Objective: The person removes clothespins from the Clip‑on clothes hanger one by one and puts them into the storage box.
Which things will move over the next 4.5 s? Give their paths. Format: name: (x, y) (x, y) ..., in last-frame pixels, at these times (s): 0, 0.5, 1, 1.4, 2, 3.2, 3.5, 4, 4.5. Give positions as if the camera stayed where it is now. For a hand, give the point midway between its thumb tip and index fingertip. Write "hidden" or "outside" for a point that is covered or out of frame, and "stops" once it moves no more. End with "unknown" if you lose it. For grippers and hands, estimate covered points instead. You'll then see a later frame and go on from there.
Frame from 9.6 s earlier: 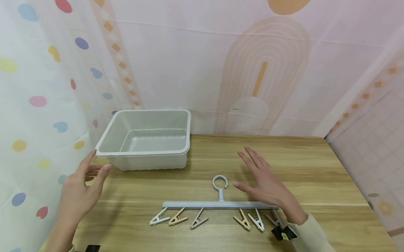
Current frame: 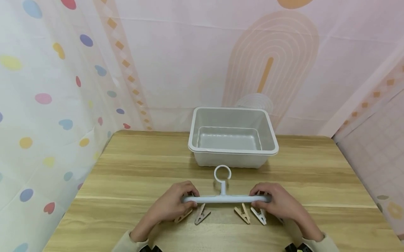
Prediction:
pale blue clip-on hanger: (223, 198) (223, 188) (220, 179) (217, 178) (213, 173) (202, 167) stops
white clothespin: (260, 216) (258, 201) (257, 189) (254, 186) (252, 180) (239, 172) stops
left hand: (189, 201) (186, 193) (193, 181) (191, 181) (186, 178) (172, 172) (171, 172) (171, 173) (172, 178)
right hand: (241, 200) (242, 190) (241, 181) (242, 174) (252, 162) (251, 165) (255, 163) (258, 160) (257, 159)

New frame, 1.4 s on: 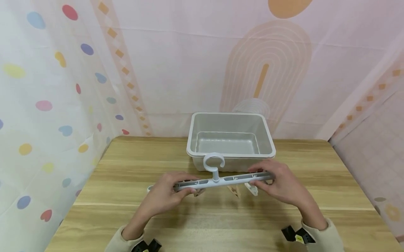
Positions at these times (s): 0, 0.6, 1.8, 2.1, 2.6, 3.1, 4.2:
pale blue clip-on hanger: (216, 181) (212, 177) (200, 171) stops
white clothespin: (252, 189) (250, 183) (237, 175) (237, 175) (238, 174) (238, 175) (234, 173)
left hand: (189, 185) (184, 182) (171, 177) (170, 177) (169, 177) (171, 182) (170, 178)
right hand: (240, 177) (250, 165) (249, 168) (253, 166) (256, 164) (255, 162) (255, 167)

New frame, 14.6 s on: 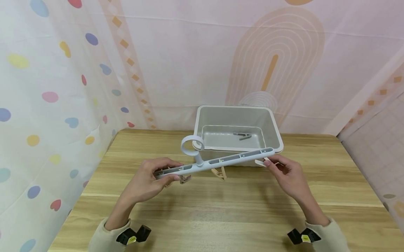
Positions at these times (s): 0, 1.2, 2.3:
white clothespin: (263, 163) (271, 134) (261, 115)
right hand: (254, 160) (261, 136) (253, 117)

